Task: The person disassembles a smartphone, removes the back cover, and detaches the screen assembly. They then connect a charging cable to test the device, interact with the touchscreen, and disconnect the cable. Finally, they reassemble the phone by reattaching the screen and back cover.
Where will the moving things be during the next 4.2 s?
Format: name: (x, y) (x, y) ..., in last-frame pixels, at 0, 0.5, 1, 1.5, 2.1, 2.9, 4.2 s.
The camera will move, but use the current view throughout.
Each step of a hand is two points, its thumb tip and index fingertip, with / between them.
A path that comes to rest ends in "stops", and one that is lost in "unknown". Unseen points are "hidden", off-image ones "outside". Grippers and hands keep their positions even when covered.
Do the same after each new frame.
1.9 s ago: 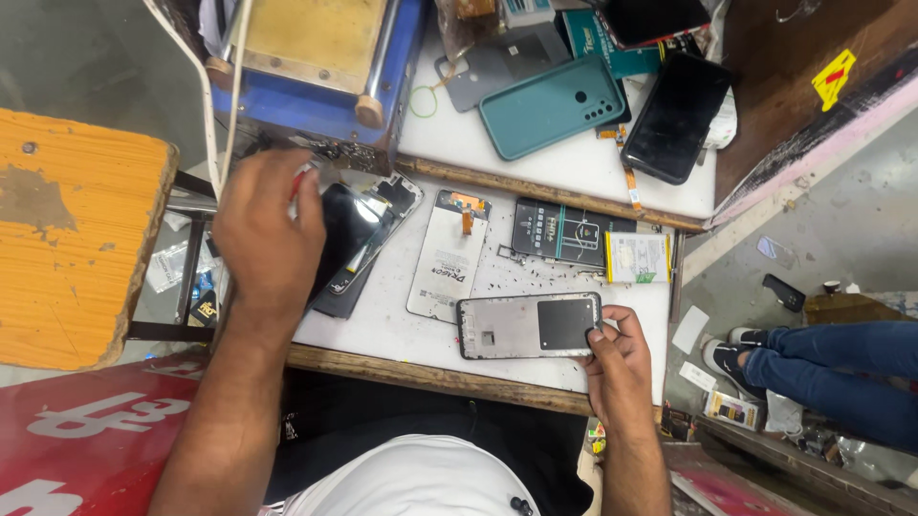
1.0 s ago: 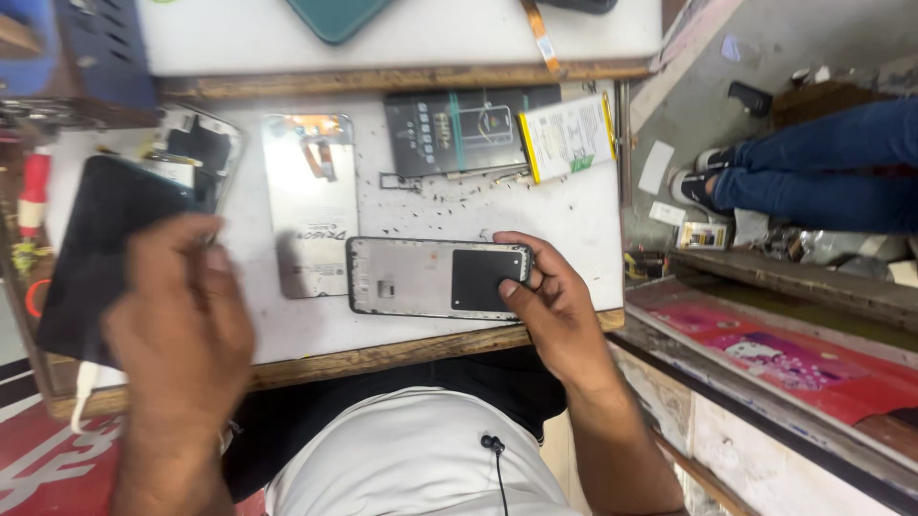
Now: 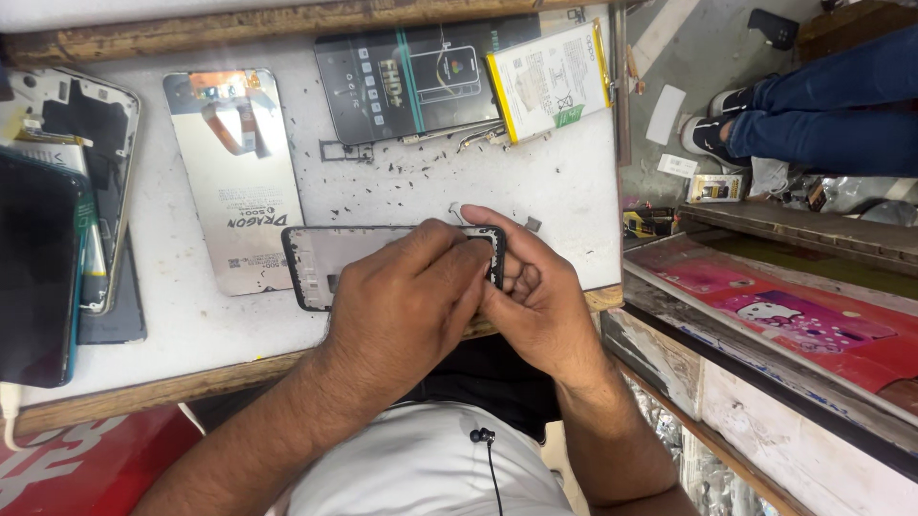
phone body with exposed silver frame and black pad: (392, 268) (400, 264) (419, 262) (443, 245) (438, 242) (436, 242) (438, 210)
left hand: (483, 274)/(483, 248) (495, 241)/(479, 232) (389, 237)/(376, 243) (396, 238)/(389, 245) (364, 218)/(361, 231) (319, 213)/(312, 231) (379, 193)/(376, 156)
right hand: (475, 284)/(468, 212) (481, 285)/(475, 215) (482, 275)/(485, 212) (496, 264)/(501, 201) (496, 264)/(501, 199) (495, 262)/(501, 198) (469, 230)/(481, 182)

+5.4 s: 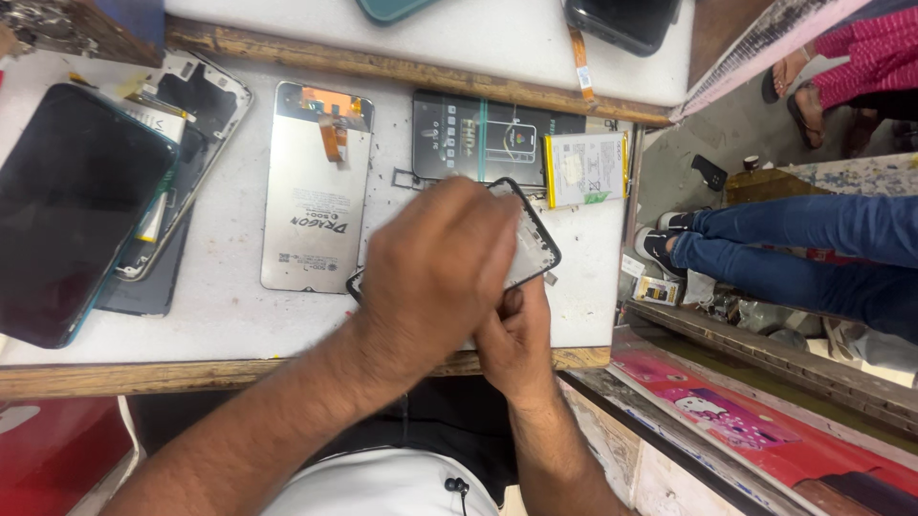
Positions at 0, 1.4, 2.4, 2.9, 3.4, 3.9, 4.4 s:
phone body with exposed silver frame and black pad: (456, 262) (442, 263) (465, 271) (521, 298) (475, 340) (441, 355) (437, 352)
left hand: (509, 220)/(507, 201) (516, 285)/(523, 259) (370, 274)/(347, 249) (423, 358)/(442, 323) (418, 312)/(411, 290) (422, 280)/(415, 262) (418, 293)/(423, 271)
right hand: (475, 295)/(497, 240) (465, 304)/(480, 260) (518, 292)/(515, 239) (549, 344)/(526, 309) (530, 397)/(485, 355) (483, 397)/(451, 363) (476, 393)/(438, 365)

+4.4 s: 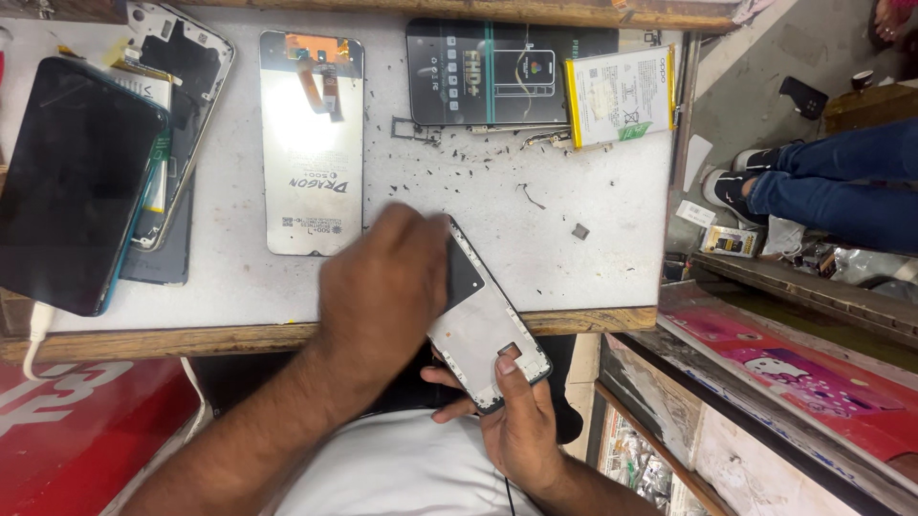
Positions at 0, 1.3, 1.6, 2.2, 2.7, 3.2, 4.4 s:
phone body with exposed silver frame and black pad: (468, 312) (464, 293) (465, 292) (455, 284) (460, 280) (475, 292) (461, 294)
left hand: (439, 252)/(442, 228) (441, 228)/(441, 223) (510, 334)/(510, 305) (524, 369)/(525, 350) (527, 381)/(538, 367) (443, 233)/(409, 209) (487, 370)/(497, 357)
right hand: (508, 354)/(471, 325) (507, 349)/(462, 322) (488, 357)/(468, 336) (470, 377)/(468, 354) (477, 367)/(473, 334) (492, 351)/(477, 314) (507, 342)/(499, 309)

